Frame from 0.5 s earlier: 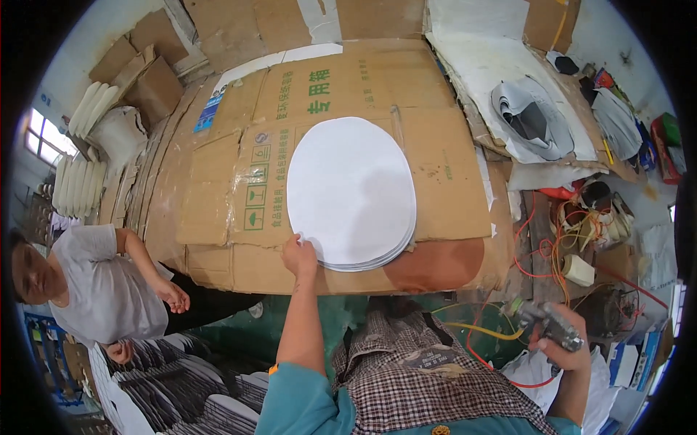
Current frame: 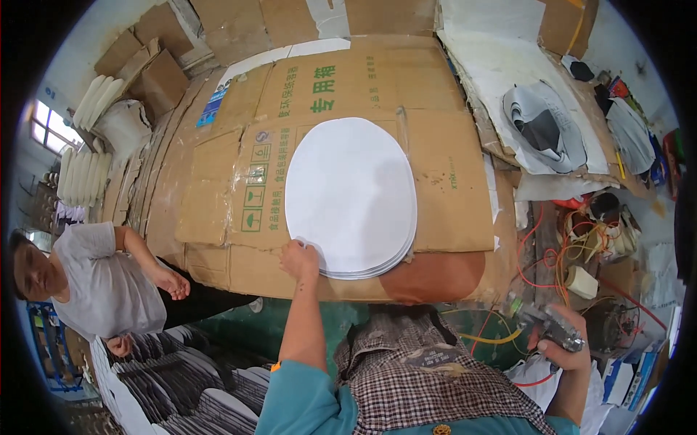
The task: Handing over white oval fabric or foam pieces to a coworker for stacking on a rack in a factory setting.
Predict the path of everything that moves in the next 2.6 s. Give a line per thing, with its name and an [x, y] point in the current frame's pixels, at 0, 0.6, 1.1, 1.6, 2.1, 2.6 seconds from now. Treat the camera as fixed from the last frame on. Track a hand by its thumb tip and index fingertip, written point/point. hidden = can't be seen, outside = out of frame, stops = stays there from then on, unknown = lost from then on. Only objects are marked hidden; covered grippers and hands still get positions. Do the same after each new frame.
white oval fabric piece: [351, 195] [350, 195] [336, 184] [223, 282] [174, 254] [102, 325]
metal spray gun: [550, 324] [557, 271] [550, 282] [534, 332] [534, 357] [533, 390]
left hand: [306, 248]/[300, 245] [309, 242]/[299, 243] [290, 215]/[281, 200] [147, 281]/[155, 253] [148, 302]/[144, 287] [194, 289]/[191, 278]
right hand: [541, 351]/[546, 306] [553, 298]/[553, 261] [547, 302]/[544, 266] [522, 355]/[528, 310] [514, 384]/[528, 344] [510, 413]/[531, 369]

